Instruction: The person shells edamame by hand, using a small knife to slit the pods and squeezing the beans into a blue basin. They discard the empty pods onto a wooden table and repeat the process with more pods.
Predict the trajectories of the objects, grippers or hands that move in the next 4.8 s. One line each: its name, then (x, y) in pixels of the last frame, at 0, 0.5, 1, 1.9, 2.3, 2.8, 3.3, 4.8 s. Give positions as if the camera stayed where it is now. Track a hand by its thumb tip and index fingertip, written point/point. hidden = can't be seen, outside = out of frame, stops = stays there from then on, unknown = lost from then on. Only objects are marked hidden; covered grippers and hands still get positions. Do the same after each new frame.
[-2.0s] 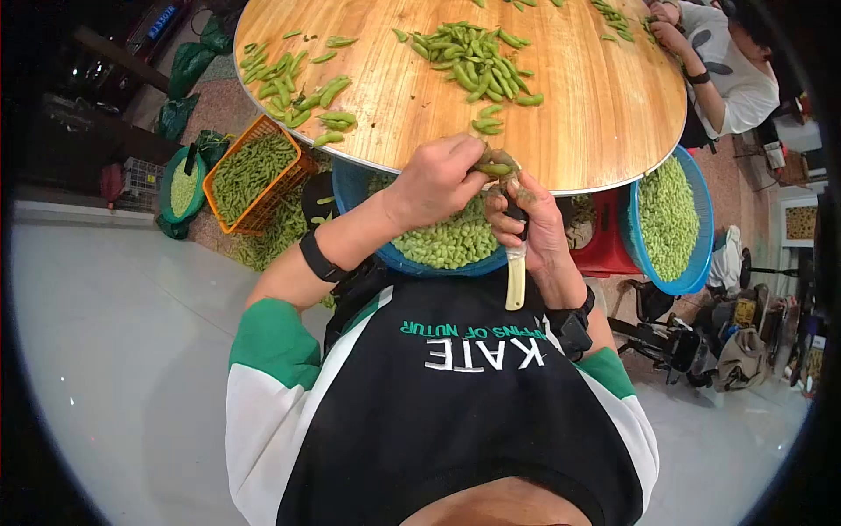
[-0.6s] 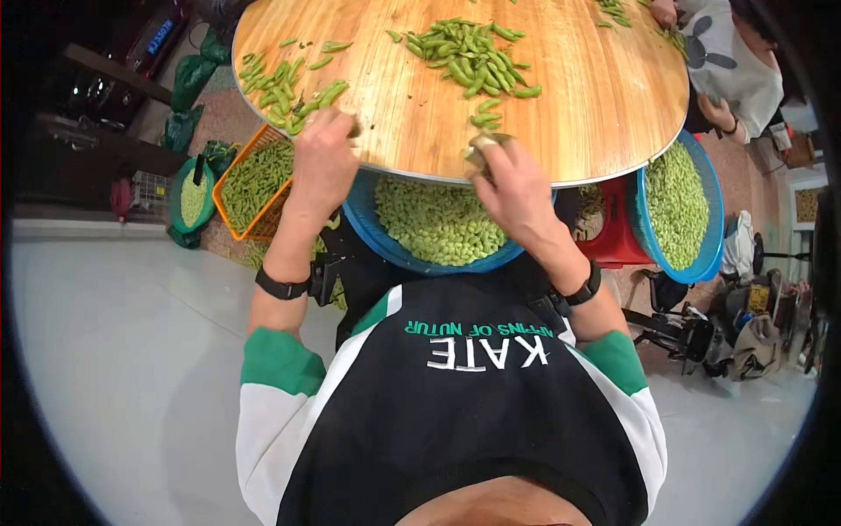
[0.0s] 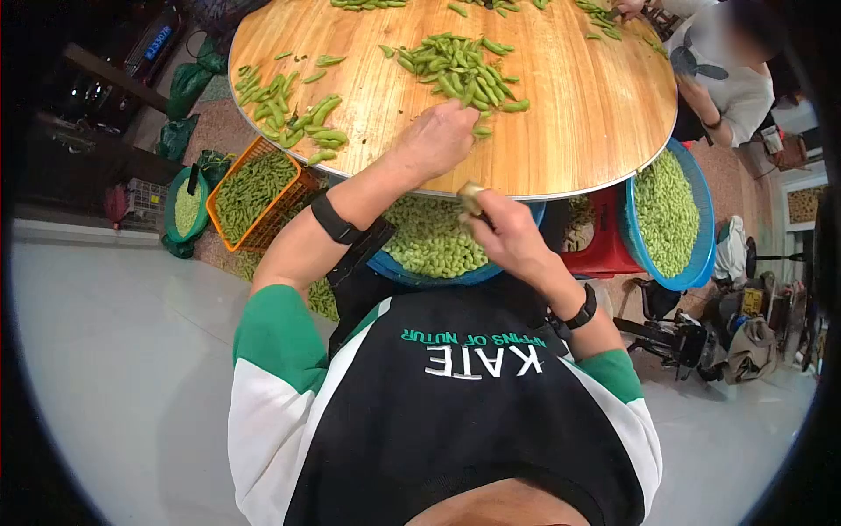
small knife with cream handle: (478, 214) (506, 241) (501, 241) (504, 262) (504, 253) stops
green edamame pod: (480, 129) (488, 158) (481, 163) (476, 175) (471, 183) (467, 182) hidden hidden
green edamame pod: (481, 135) (481, 135) (481, 135) (481, 135) (481, 135) (481, 135) (481, 135) (473, 182)
left hand: (469, 131)/(466, 122) (475, 162)/(480, 166) (469, 167)/(476, 167) (466, 184)/(459, 188) (464, 180)/(470, 186) (450, 190)/(461, 177) (429, 140)/(431, 129) (462, 173)/(471, 173)
right hand: (469, 218)/(465, 196) (506, 172)/(487, 159) (497, 183)/(477, 169) (497, 191)/(471, 169) (493, 193)/(471, 173) (486, 198)/(467, 179) (493, 189)/(475, 176) (493, 197)/(472, 176)

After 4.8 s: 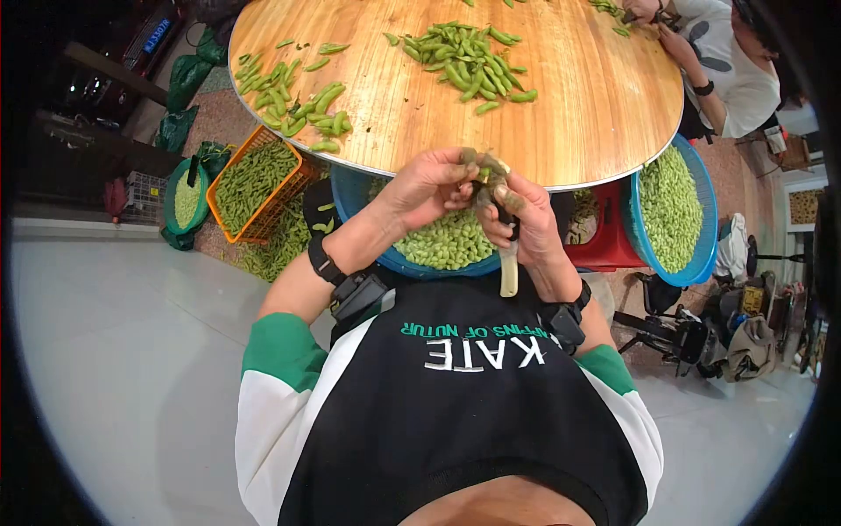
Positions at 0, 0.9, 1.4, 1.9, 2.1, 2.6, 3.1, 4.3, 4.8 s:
small knife with cream handle: (509, 247) (514, 260) (509, 199) (494, 203) (497, 199) (500, 225) (518, 242) (522, 242) (524, 260)
green edamame pod: (484, 172) (476, 181) (477, 177) (468, 188) (467, 190) hidden hidden hidden hidden
green edamame pod: (486, 107) (486, 107) (486, 107) (486, 107) (486, 107) (486, 107) (494, 104) (501, 169) (492, 178)
left hand: (471, 163)/(479, 163) (472, 171)/(476, 182) (467, 185)/(468, 164) (458, 196)/(455, 176) (455, 200)/(448, 179) (331, 151)/(329, 141) (480, 111)/(480, 106) (488, 159)/(497, 166) (480, 183)/(475, 174)
right hand: (502, 189)/(480, 166) (508, 190)/(478, 166) (486, 190)/(496, 167) (476, 196)/(481, 174) (475, 197)/(477, 174) (486, 226)/(480, 211) (506, 197)/(493, 173) (521, 185)/(502, 170) (518, 187)/(499, 179)

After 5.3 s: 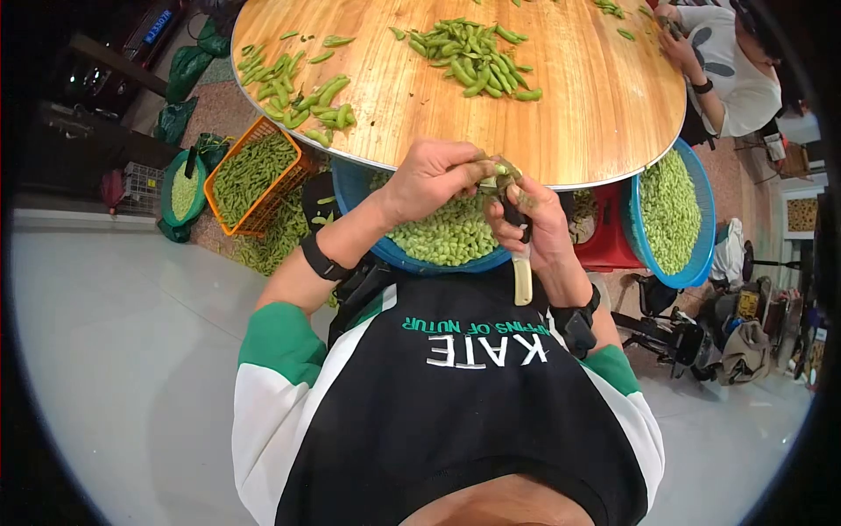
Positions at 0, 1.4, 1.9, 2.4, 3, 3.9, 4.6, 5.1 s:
small knife with cream handle: (522, 252) (512, 236) (522, 229) (520, 235) (524, 244) (518, 241) (513, 189) (509, 204)
green edamame pod: hidden hidden (513, 135) (507, 144) (506, 155) (497, 157) (491, 184) (486, 201)
left hand: (486, 173)/(491, 178) (476, 93)/(470, 83) (498, 143)/(495, 136) (496, 154)/(490, 158) (486, 151)/(488, 158) (478, 160)/(486, 173) (479, 200)/(474, 194) (468, 210)/(469, 196)
right hand: (516, 188)/(488, 167) (505, 179)/(489, 159) (529, 162)/(513, 152) (525, 169)/(510, 164) (530, 170)/(516, 173) (514, 175)/(497, 165) (502, 188)/(506, 171) (499, 201)/(505, 187)

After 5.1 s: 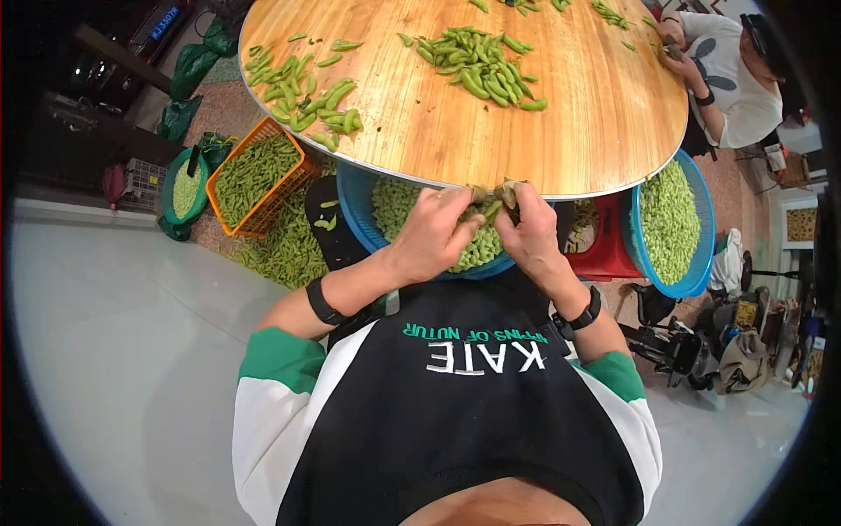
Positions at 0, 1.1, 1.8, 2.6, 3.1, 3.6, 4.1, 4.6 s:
small knife with cream handle: (513, 213) (522, 243) (525, 256) (516, 242) (526, 196) (516, 239) (520, 255) (513, 257)
green edamame pod: (490, 209) (370, 100) stops
green edamame pod: hidden (512, 151) (511, 167) (504, 167) (505, 181) (497, 187) (489, 185) (491, 184)
left hand: (473, 217)/(475, 204) (499, 163)/(494, 156) (496, 168)/(495, 168) (490, 183)/(490, 183) (492, 200)/(483, 193) (494, 193)/(498, 184) (477, 188)/(482, 189) (481, 187)/(485, 188)
right hand: (503, 209)/(510, 196) (524, 176)/(509, 164) (529, 183)/(513, 181) (510, 185)/(502, 173) (507, 191)/(511, 168) (506, 190)/(501, 181) (498, 207)/(489, 186) (500, 206)/(484, 181)

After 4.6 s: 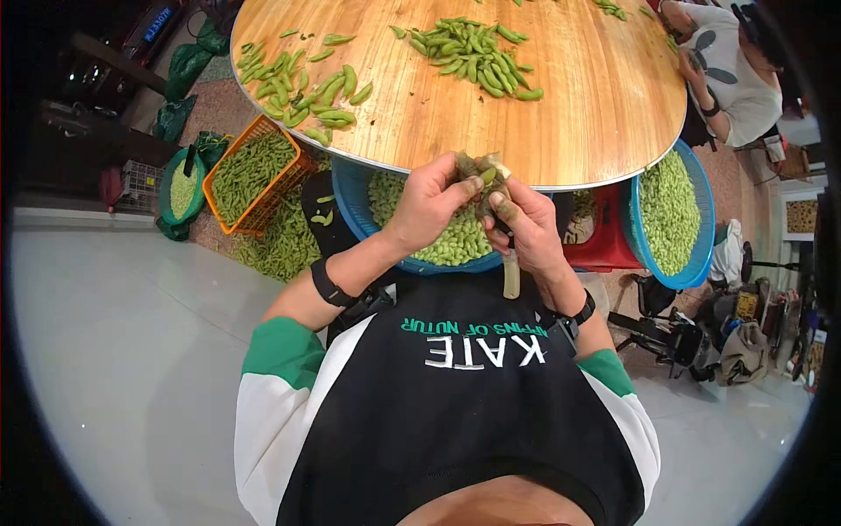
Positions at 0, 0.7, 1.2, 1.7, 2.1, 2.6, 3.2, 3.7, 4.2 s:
small knife with cream handle: (510, 250) (510, 210) (525, 238) (520, 207) (514, 221) (515, 234) (521, 248) (511, 251) (510, 229)
green edamame pod: hidden hidden hidden (421, 38) (474, 105) (498, 142) (503, 163) (497, 158) (490, 155)
left hand: (476, 179)/(481, 180) (463, 177)/(467, 180) (310, 124)/(305, 118) (409, 41)/(417, 34) (466, 108)/(469, 112) (485, 151)/(480, 159) (482, 166)/(493, 169) (475, 170)/(468, 166) (471, 169)/(468, 167)
right hand: (496, 198)/(480, 173) (485, 204)/(491, 172) (518, 194)/(505, 183) (530, 152)/(514, 141) (513, 157)/(496, 134) (514, 165)/(492, 141) (518, 178)/(499, 174) (515, 172)/(487, 148) (488, 180)/(492, 163)

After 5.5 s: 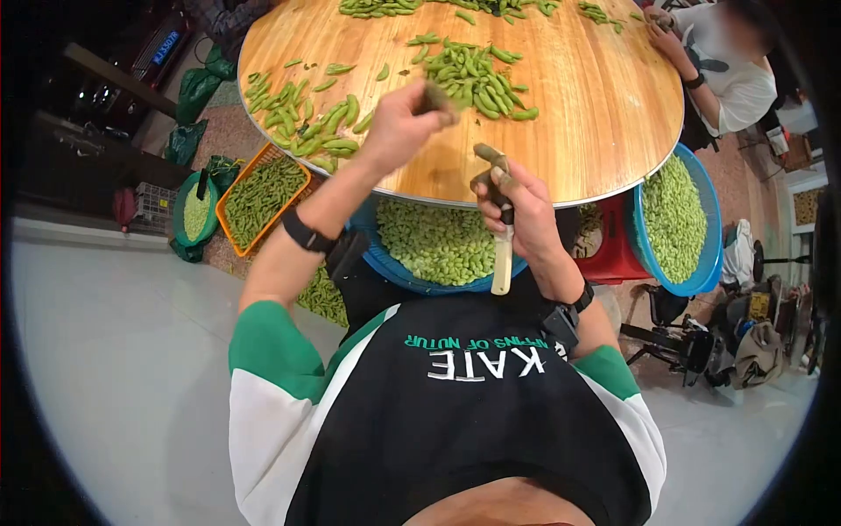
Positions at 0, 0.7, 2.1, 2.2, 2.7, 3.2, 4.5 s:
small knife with cream handle: (503, 241) (506, 251) (501, 251) (504, 250) (503, 206) (496, 220) (503, 244)
green edamame pod: (456, 105) (479, 158) (484, 169) (485, 170) (483, 191) (382, 182) hidden
left hand: (449, 115)/(446, 111) (474, 174)/(472, 175) (471, 186)/(468, 199) (471, 187)/(467, 196) (470, 202)/(464, 203) (356, 200)/(359, 194) (472, 169)/(471, 171)
right hand: (497, 174)/(479, 151) (497, 184)/(483, 177) (489, 197)/(479, 184) (486, 195)/(481, 184) (490, 194)/(493, 171) (491, 222)/(490, 206) (498, 188)/(478, 168)

